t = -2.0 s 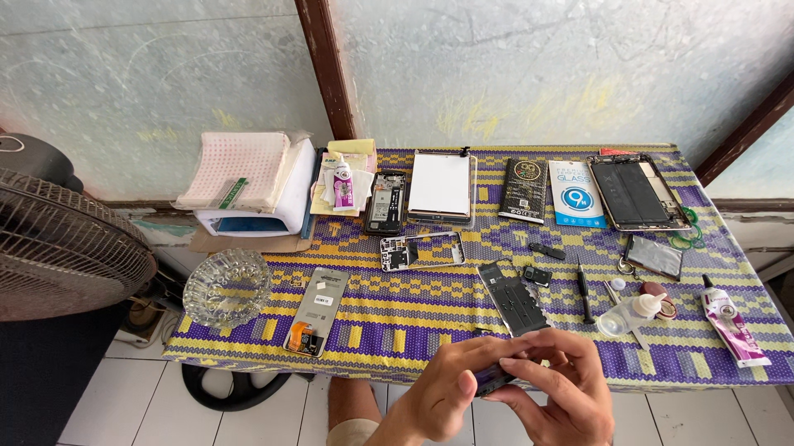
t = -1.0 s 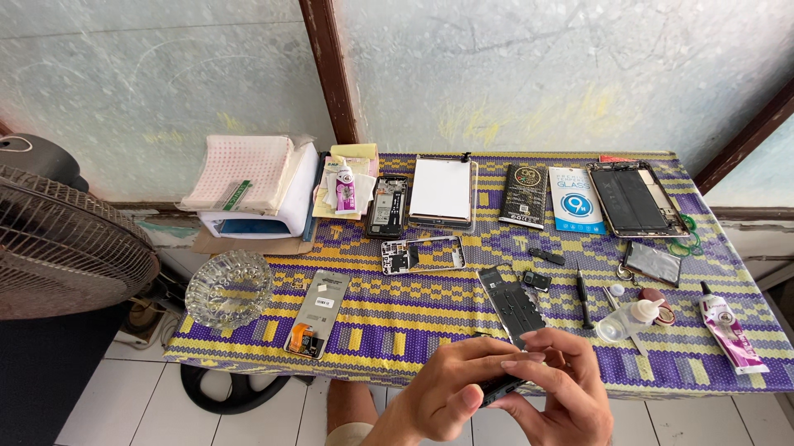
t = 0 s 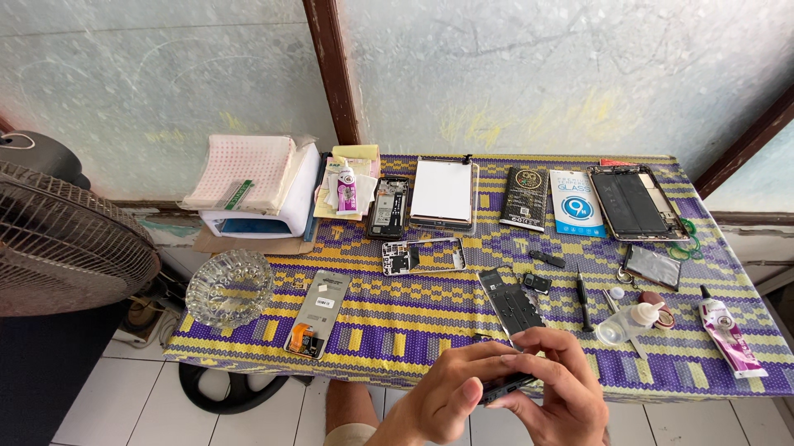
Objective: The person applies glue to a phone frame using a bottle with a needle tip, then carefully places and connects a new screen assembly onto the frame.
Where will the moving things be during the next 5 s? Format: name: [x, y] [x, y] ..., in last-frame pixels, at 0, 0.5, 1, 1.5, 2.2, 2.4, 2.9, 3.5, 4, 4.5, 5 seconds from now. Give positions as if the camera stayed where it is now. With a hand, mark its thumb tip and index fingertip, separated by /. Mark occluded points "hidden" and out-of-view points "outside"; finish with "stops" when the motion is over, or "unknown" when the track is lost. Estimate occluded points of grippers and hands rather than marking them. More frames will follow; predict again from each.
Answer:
black phone frame with exposed internals: [504, 388] [504, 387] [509, 388] [500, 389] [493, 373] [496, 371] [493, 391] [480, 404] [463, 415] [434, 413] outside
left hand: [473, 389]/[532, 371] [477, 391]/[537, 371] [481, 399]/[541, 367] [490, 386]/[541, 369] [483, 359]/[536, 358] [481, 356]/[531, 355] [480, 346]/[529, 360] [456, 339]/[507, 355] [447, 359]/[468, 367] [420, 375]/[444, 363] [318, 427]/[343, 398]
right hand: [496, 408]/[508, 364] [497, 409]/[507, 364] [496, 414]/[503, 367] [490, 405]/[494, 388] [483, 384]/[485, 368] [481, 380]/[482, 366] [487, 385]/[486, 353] [478, 386]/[474, 371] [455, 407]/[450, 393] [432, 400]/[421, 396] [316, 373]/[317, 349]

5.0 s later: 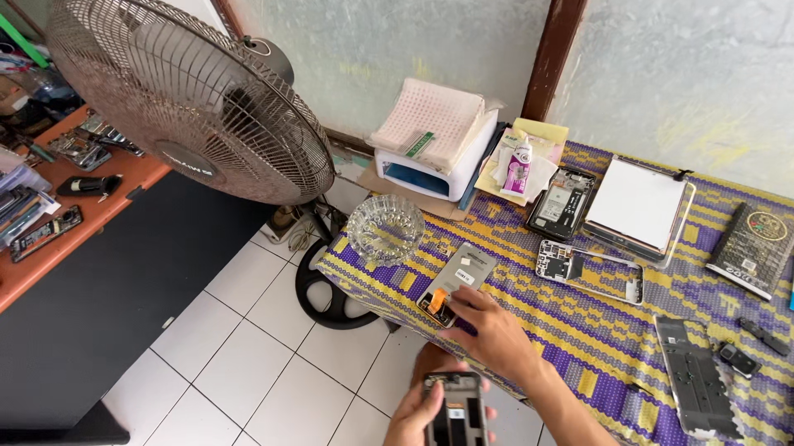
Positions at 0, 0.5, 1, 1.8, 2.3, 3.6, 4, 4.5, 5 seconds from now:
black phone frame with exposed internals: [457, 424] [453, 400] outside outside outside outside stops
silver-backed screen assembly with orange flex cable: [457, 284] [499, 290] [686, 403] [706, 417] [714, 424] [701, 421] [700, 418] stops
left hand: [441, 392]/[466, 374] [433, 366]/[456, 343] [593, 419]/[627, 396] outside/[673, 438] outside/[672, 443] outside/[667, 443] outside/[666, 442] outside/[666, 438] outside/[663, 438]
right hand: [443, 338]/[448, 315] [507, 332]/[507, 317] [695, 442]/outside outside outside outside outside stops

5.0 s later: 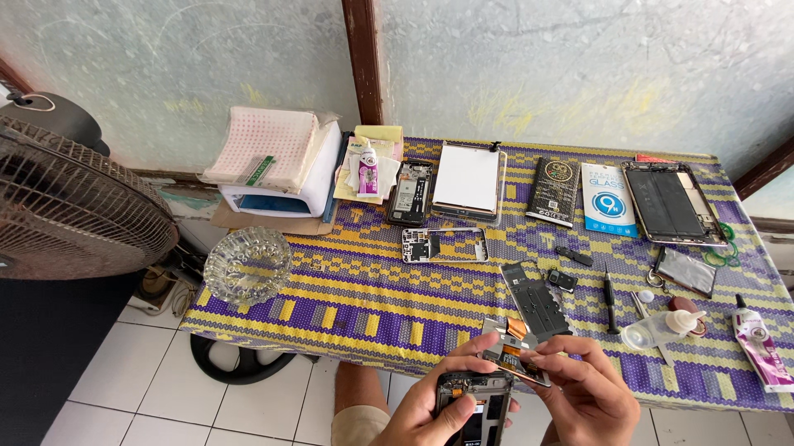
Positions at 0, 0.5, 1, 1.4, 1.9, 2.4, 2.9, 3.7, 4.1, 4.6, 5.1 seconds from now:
black phone frame with exposed internals: [471, 422] [472, 423] [472, 423] [472, 423] [471, 424] [471, 423] [471, 423] [345, 385] [327, 368] [336, 367] [350, 361]
silver-backed screen assembly with orange flex cable: [511, 349] [512, 350] [513, 350] [512, 350] [511, 350] [511, 350] [508, 347] [430, 332] [434, 338] [437, 330] [439, 329]
left hand: [471, 406]/[491, 377] [469, 405]/[489, 376] [471, 406]/[489, 376] [470, 406]/[489, 376] [470, 406]/[488, 375] [469, 406]/[489, 375] [467, 405]/[486, 373] [337, 362]/[320, 306] [318, 353]/[285, 309] [327, 351]/[293, 309] [341, 348]/[305, 313]
right hand: [524, 376]/[537, 369] [525, 377]/[536, 370] [524, 376]/[535, 370] [524, 377]/[535, 368] [522, 378]/[534, 368] [523, 377]/[534, 368] [521, 377]/[531, 364] [459, 351]/[445, 349] [441, 387]/[436, 383] [462, 381]/[435, 348] [442, 347]/[448, 326]

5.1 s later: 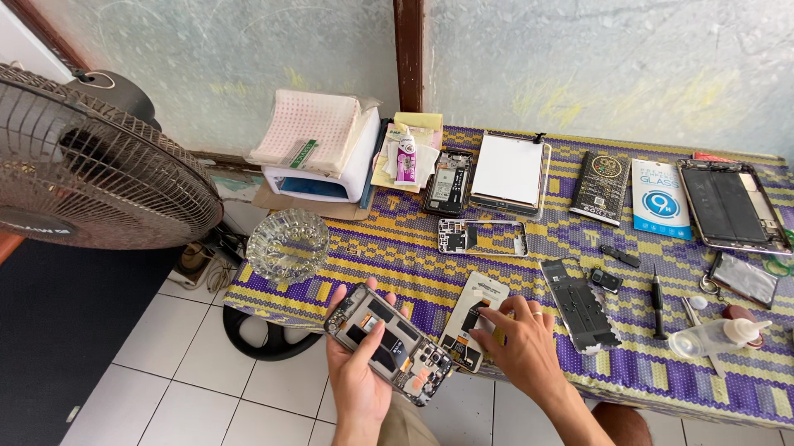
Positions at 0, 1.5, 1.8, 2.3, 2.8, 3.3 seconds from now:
black phone frame with exposed internals: [388, 344] [425, 419] [397, 374] [431, 359] [526, 359] [556, 369]
silver-backed screen assembly with orange flex cable: [473, 321] [472, 319] [471, 318] [482, 350] [597, 340] [626, 353]
left hand: [381, 331]/[345, 295] [419, 441]/[420, 403] [400, 385]/[394, 358] [434, 367]/[432, 337] [532, 355]/[533, 327] [566, 364]/[573, 338]
right hand: [475, 339]/[481, 319] [477, 376]/[473, 358] [458, 350]/[500, 308] [483, 380]/[490, 357] [593, 362]/[592, 336] [630, 353]/[617, 335]

